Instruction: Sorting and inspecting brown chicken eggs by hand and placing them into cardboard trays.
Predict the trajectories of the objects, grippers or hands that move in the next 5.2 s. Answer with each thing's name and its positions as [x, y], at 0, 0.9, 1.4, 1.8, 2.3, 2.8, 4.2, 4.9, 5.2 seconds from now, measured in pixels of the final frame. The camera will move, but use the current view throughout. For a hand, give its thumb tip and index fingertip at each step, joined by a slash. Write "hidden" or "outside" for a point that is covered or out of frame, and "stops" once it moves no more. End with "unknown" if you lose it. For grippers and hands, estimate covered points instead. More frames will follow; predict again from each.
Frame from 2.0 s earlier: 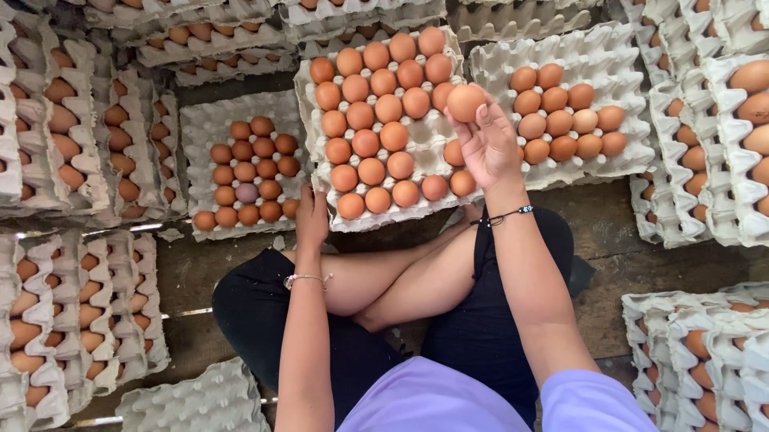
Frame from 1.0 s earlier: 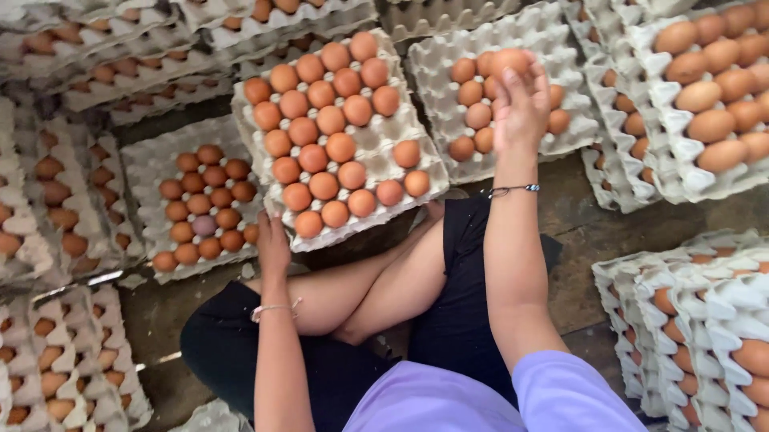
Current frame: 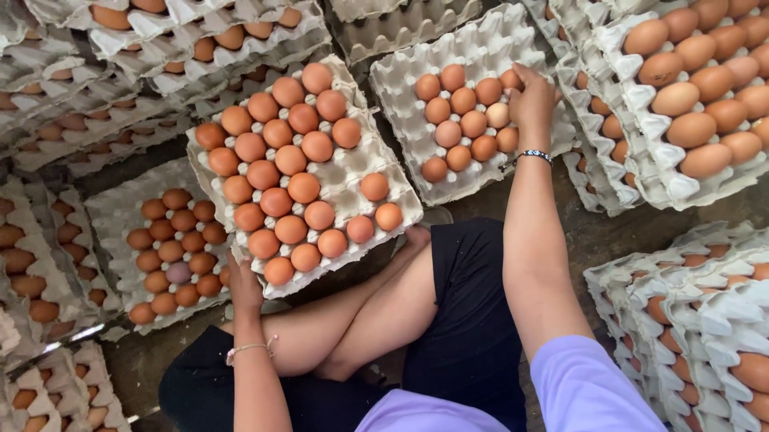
brown egg: [512, 79] [493, 94] stops
brown egg: [320, 215] [320, 215] [322, 213] [314, 212] [319, 202] [324, 192] [370, 132] [471, 65] [467, 64]
left hand: [245, 261]/[238, 241] [260, 253]/[254, 243] [259, 251]/[258, 247] [256, 253]/[256, 248] [255, 255]/[255, 249] [256, 254]/[257, 249] [254, 254]/[256, 248] [247, 248]/[235, 237] [244, 248]/[230, 236]
right hand: [511, 93]/[512, 67] [347, 170]/[349, 165] [315, 228]/[328, 196] [323, 230]/[305, 192] [322, 199]/[308, 177] [335, 181]/[325, 172] [395, 136]/[393, 119] [471, 77]/[475, 50] [466, 77]/[469, 51]

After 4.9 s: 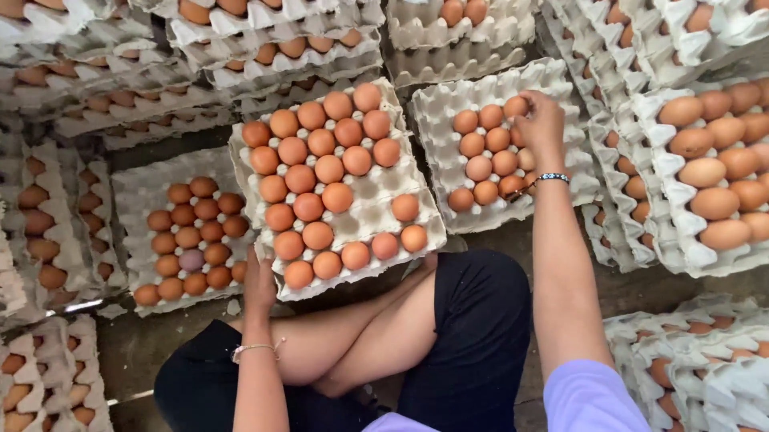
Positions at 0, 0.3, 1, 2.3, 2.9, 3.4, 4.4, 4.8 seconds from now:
brown egg: [405, 206] [405, 206] [405, 206] [403, 200] [423, 182] [418, 172] [452, 165] [545, 111]
left hand: [272, 249]/[257, 235] [268, 249]/[252, 234] [269, 251]/[262, 238] [270, 251]/[271, 246] [268, 251]/[269, 246] [270, 251]/[269, 245] [272, 251]/[269, 242] [268, 250]/[259, 236]
right hand: [511, 119]/[519, 94] [506, 118]/[512, 95] [413, 142]/[416, 130] [394, 215]/[403, 191] [431, 169]/[424, 161] [420, 182]/[425, 150] [450, 164]/[459, 143] [539, 115]/[561, 95]

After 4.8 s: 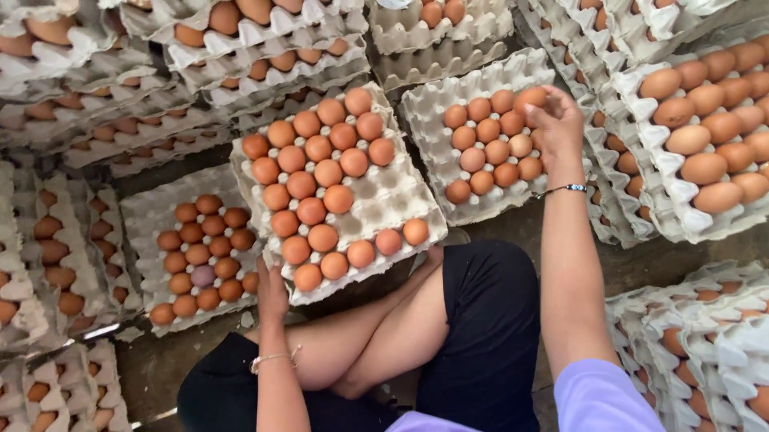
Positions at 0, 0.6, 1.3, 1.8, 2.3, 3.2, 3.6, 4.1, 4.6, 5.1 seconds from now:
brown egg: [530, 101] [530, 83] [521, 93] stops
reddish-brown egg: [344, 136] [344, 136] [344, 136] [341, 130] [375, 187] [453, 119] hidden hidden hidden [465, 131]
brown egg: [463, 138] [463, 138] [463, 138] [463, 138] [463, 138] [463, 138] [463, 138] [459, 131] [441, 137] [439, 142]
right hand: [524, 106]/[543, 85] [527, 98]/[533, 75] [386, 119]/[382, 104] [334, 143]/[337, 120] [389, 180]/[382, 164] [452, 133]/[458, 104] [479, 112]/[483, 119] [471, 119]/[476, 120] [445, 136]/[453, 128] [462, 140]/[464, 119]

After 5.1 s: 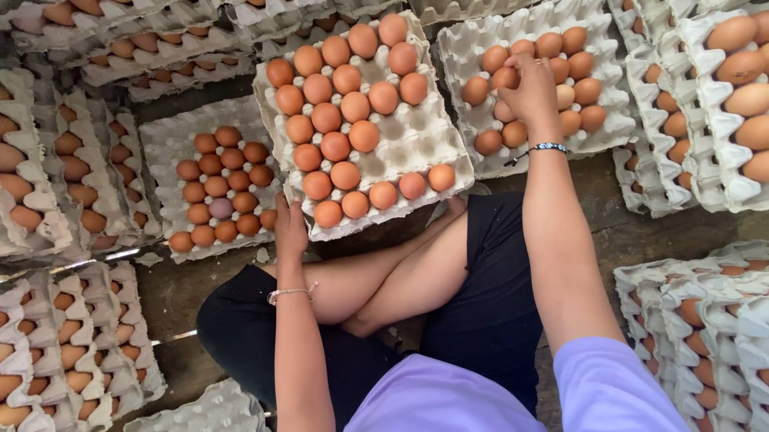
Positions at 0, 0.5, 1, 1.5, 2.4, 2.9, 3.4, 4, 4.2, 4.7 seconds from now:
brown egg: [364, 136] [364, 136] [364, 136] [358, 142] [127, 396] outside outside [242, 316] [360, 237] [574, 144]
left hand: [295, 203]/[294, 191] [294, 201]/[292, 191] [295, 203]/[294, 194] [299, 203]/[296, 199] [148, 397]/[112, 395] outside outside [256, 343]/[208, 335] [226, 331]/[270, 314] [273, 261]/[252, 249]
right hand: [500, 91]/[506, 66] [498, 83]/[498, 70] [462, 84]/[457, 66] [360, 159]/[349, 128] [141, 399]/[113, 376] outside/[97, 430] outside/[100, 419] [252, 341]/[228, 297] [360, 260]/[352, 211] [582, 134]/[582, 123]

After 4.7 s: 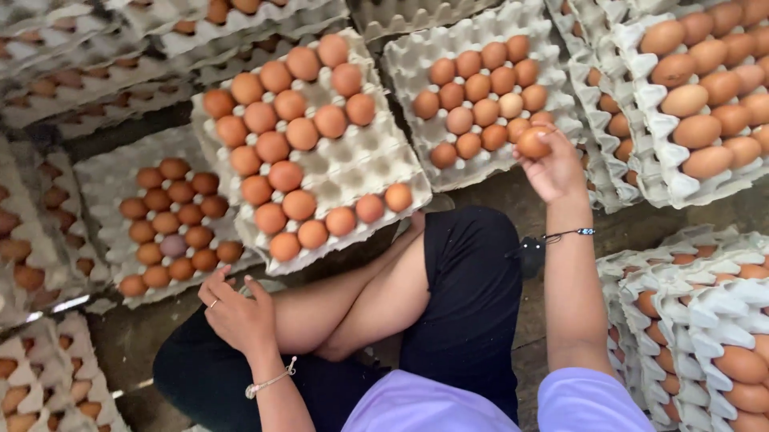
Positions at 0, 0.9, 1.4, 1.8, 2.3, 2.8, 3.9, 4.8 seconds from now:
brown egg: [535, 142] hidden hidden hidden hidden [478, 59] stops
brown egg: [469, 64] [469, 64] [492, 54] [486, 35] [470, 36] stops
brown egg: [340, 221] [340, 221] [340, 221] [340, 221] [340, 221] [340, 221] [485, 108] [455, 116]
left hand: [247, 278]/[224, 269] [264, 265]/[253, 255] [267, 262]/[255, 251] [267, 261]/[256, 253] [269, 258]/[258, 248] [271, 259]/[264, 251] [276, 264]/[271, 260] [278, 264]/[275, 261]
right hand: [541, 132]/[540, 121] [487, 59]/[489, 44] [501, 55]/[506, 47] [492, 38]/[497, 22] [481, 49]/[497, 15] [422, 77]/[418, 50] [480, 109]/[494, 85] [392, 147]/[397, 138]

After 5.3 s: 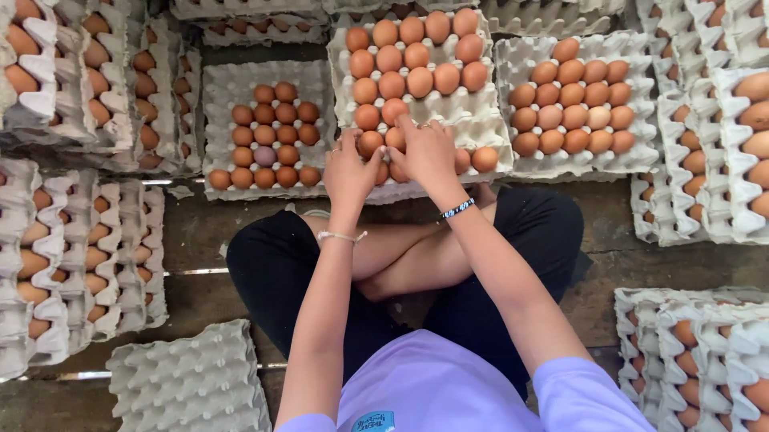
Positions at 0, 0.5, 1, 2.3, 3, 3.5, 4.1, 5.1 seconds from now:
brown egg: [369, 143] [364, 158] [383, 198] [562, 43] [550, 47] stops
brown egg: [395, 139] [439, 153] [449, 214] hidden [627, 21] [602, 36] [609, 44] [609, 44]
brown egg: [484, 158] [484, 158] [484, 158] [484, 158] [484, 158] [484, 158] [484, 158] [474, 136]
left hand: [382, 147]/[359, 134] [341, 151]/[370, 134] [372, 166]/[388, 169] [386, 166]/[367, 142] [385, 160]/[377, 146] [383, 161]/[378, 149] [405, 174]/[387, 151] [376, 177]/[365, 160]
right hand: [389, 151]/[401, 126] [459, 135]/[429, 129] [453, 183]/[442, 185] [560, 51]/[573, 33] [638, 13]/[632, 3] [593, 49]/[605, 28] [521, 61]/[528, 30] [468, 136]/[477, 114]

